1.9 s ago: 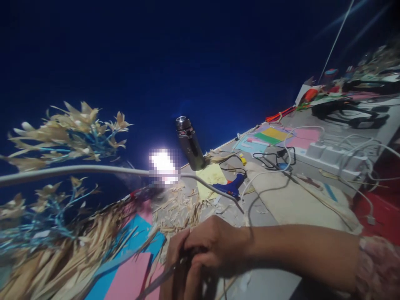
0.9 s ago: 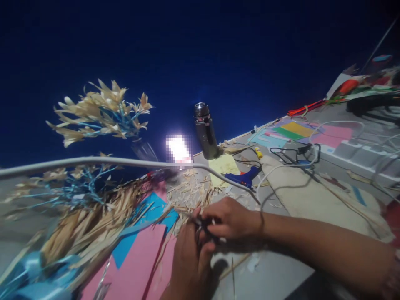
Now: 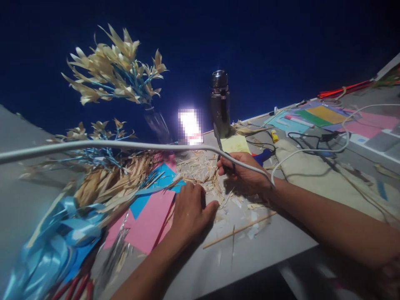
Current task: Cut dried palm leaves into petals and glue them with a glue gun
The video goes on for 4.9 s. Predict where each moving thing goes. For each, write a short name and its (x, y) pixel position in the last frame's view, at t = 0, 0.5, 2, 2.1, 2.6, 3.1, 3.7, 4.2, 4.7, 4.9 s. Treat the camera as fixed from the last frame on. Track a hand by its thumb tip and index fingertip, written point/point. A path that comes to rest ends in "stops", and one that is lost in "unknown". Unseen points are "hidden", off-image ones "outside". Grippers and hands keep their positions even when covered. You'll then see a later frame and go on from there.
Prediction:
small black-handled scissors: (224, 157) (220, 160) (205, 187) stops
short dried palm leaf strip: hidden hidden (197, 212) (198, 215) (209, 193) (208, 196) (204, 206) (208, 202) (207, 206) (205, 207)
left hand: (212, 201)/(205, 201) (203, 187)/(200, 194) (190, 175)/(190, 181) (196, 177)/(196, 183) (189, 199)/(190, 208) (191, 223)/(190, 225) (203, 203)/(196, 208) (207, 195)/(201, 205) (202, 201)/(202, 210) (195, 197)/(205, 206)
right hand: (218, 159)/(218, 167) (215, 163)/(217, 172) (199, 217)/(204, 221) (199, 219)/(205, 223) (206, 208)/(215, 200) (210, 208)/(218, 204) (204, 212)/(207, 205) (211, 205)/(213, 206) (208, 211)/(213, 209) (211, 211)/(214, 210)

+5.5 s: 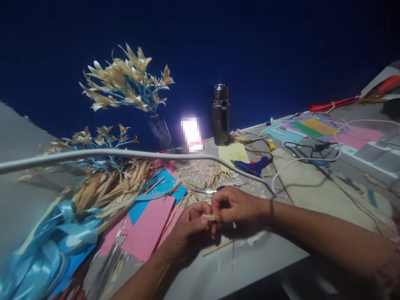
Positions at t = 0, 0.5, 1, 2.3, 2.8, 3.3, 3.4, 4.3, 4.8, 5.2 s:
short dried palm leaf strip: (211, 217) (208, 220) (212, 224) (203, 205) (201, 202) (205, 207) (203, 205) (205, 215) (206, 213) (210, 217)
left hand: (212, 221)/(207, 221) (208, 220)/(205, 223) (212, 224)/(204, 226) (198, 199)/(193, 203) (194, 198)/(193, 194) (203, 209)/(204, 211) (203, 211)/(201, 200) (196, 216)/(206, 217) (197, 219)/(202, 219) (209, 212)/(206, 211)
right hand: (212, 224)/(218, 221) (210, 225)/(218, 227) (214, 225)/(218, 227) (211, 205)/(210, 207) (206, 208)/(212, 207) (206, 200)/(212, 216) (206, 206)/(212, 210) (211, 216)/(216, 215) (212, 213)/(215, 213) (209, 214)/(209, 214)

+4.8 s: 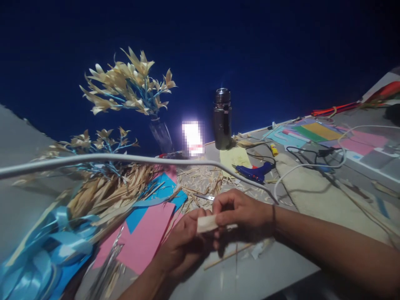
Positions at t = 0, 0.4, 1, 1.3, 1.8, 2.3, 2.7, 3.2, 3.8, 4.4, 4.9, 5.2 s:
short dried palm leaf strip: (209, 223) (213, 227) (211, 221) (224, 210) (211, 220) (209, 214) (207, 214) (212, 225) (214, 234) (213, 233) (211, 230) (209, 228)
left hand: (199, 230)/(205, 230) (212, 221)/(208, 220) (217, 222)/(210, 229) (222, 278)/(204, 277) (217, 219)/(205, 224) (192, 206)/(191, 199) (204, 212)/(201, 215) (201, 225)/(204, 234) (196, 229)/(197, 236) (196, 235)/(205, 230) (210, 247)/(207, 237) (217, 233)/(207, 234)
right hand: (216, 224)/(218, 223) (211, 224)/(212, 223) (214, 222)/(219, 224) (219, 196)/(223, 200) (214, 223)/(216, 227) (214, 210)/(219, 215) (212, 216)/(214, 220) (218, 229)/(224, 228) (223, 237)/(226, 232) (221, 237)/(227, 233) (220, 236)/(223, 232) (215, 238)/(220, 233)

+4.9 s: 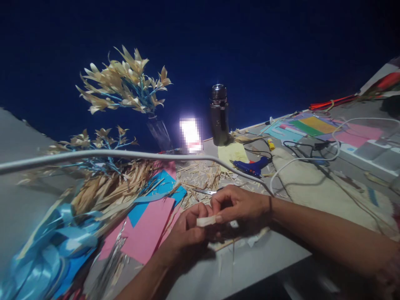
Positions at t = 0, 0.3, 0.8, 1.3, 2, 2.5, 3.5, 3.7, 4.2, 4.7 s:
small black-handled scissors: (211, 193) (211, 193) (211, 193) (211, 193) (211, 193) (215, 195) (208, 194) (208, 201) (209, 203) (208, 210)
short dried palm leaf strip: (208, 221) (206, 219) (206, 221) (208, 223) (202, 204) (189, 201) (180, 196) (185, 200) (186, 198) (191, 207)
left hand: (206, 235)/(204, 227) (213, 223)/(204, 225) (204, 223)/(198, 228) (200, 220)/(195, 226) (206, 208)/(206, 204) (192, 195)/(189, 199) (183, 193)/(179, 195) (188, 195)/(182, 197) (185, 195)/(182, 194) (194, 199)/(189, 207)
right hand: (215, 226)/(219, 222) (211, 228)/(216, 224) (213, 223)/(217, 224) (212, 225)/(218, 224) (206, 209)/(211, 208) (219, 188)/(223, 190) (212, 214)/(219, 200) (210, 216)/(218, 206) (210, 217)/(222, 207) (218, 216)/(225, 210)

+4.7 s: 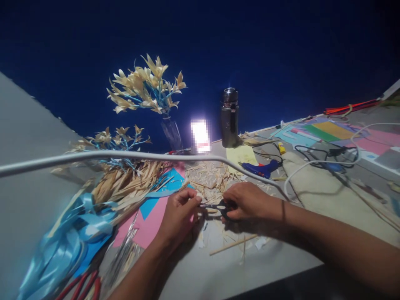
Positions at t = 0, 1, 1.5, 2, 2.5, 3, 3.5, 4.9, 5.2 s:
small black-handled scissors: (216, 208) (211, 207) (211, 208) (217, 192) (223, 185) (215, 208) (215, 210) (227, 183) (227, 186)
short dried palm leaf strip: (201, 203) (195, 197) (194, 197) (199, 197) (211, 204) (195, 197) (195, 197) (214, 205) (214, 205)
left hand: (204, 195)/(199, 203) (196, 192)/(192, 196) (195, 194)/(192, 199) (200, 199)/(196, 199) (210, 204)/(205, 206) (195, 196)/(190, 200) (196, 196)/(191, 199) (215, 204)/(209, 209) (216, 206)/(211, 207)
right hand: (225, 215)/(232, 210) (213, 228)/(224, 227) (210, 228)/(229, 222) (215, 212)/(220, 210) (218, 208)/(219, 202) (216, 227)/(232, 230) (216, 232)/(233, 230) (215, 206)/(218, 197) (214, 210)/(219, 200)

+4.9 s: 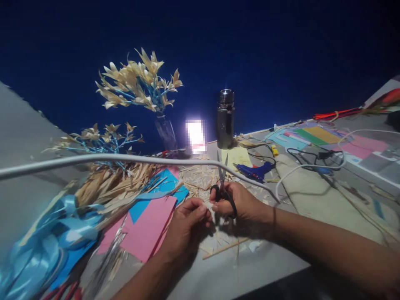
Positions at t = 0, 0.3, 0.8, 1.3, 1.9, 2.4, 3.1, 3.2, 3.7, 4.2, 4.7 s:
small black-handled scissors: (222, 186) (222, 188) (212, 210) (212, 212) (212, 211) (214, 209) (215, 206) (215, 207) (214, 211) (217, 187) (218, 192)
short dried palm leaf strip: (209, 208) (208, 208) (197, 203) (195, 205) (194, 205) (195, 203) (193, 202) (191, 201) (190, 200) (200, 203) (207, 209)
left hand: (210, 207)/(203, 212) (210, 209)/(205, 210) (196, 198)/(191, 204) (197, 200)/(191, 206) (196, 203)/(191, 208) (196, 204)/(191, 205) (196, 201)/(191, 204) (195, 200)/(190, 202) (194, 201)/(188, 204) (199, 204)/(194, 204) (208, 209)/(202, 213)
right hand: (210, 209)/(213, 199) (208, 213)/(213, 202) (209, 229)/(229, 226) (210, 231)/(226, 233) (211, 231)/(228, 231) (215, 232)/(231, 225) (214, 226)/(231, 221) (214, 228)/(232, 220) (213, 230)/(231, 232) (210, 213)/(213, 204) (210, 213)/(213, 206)

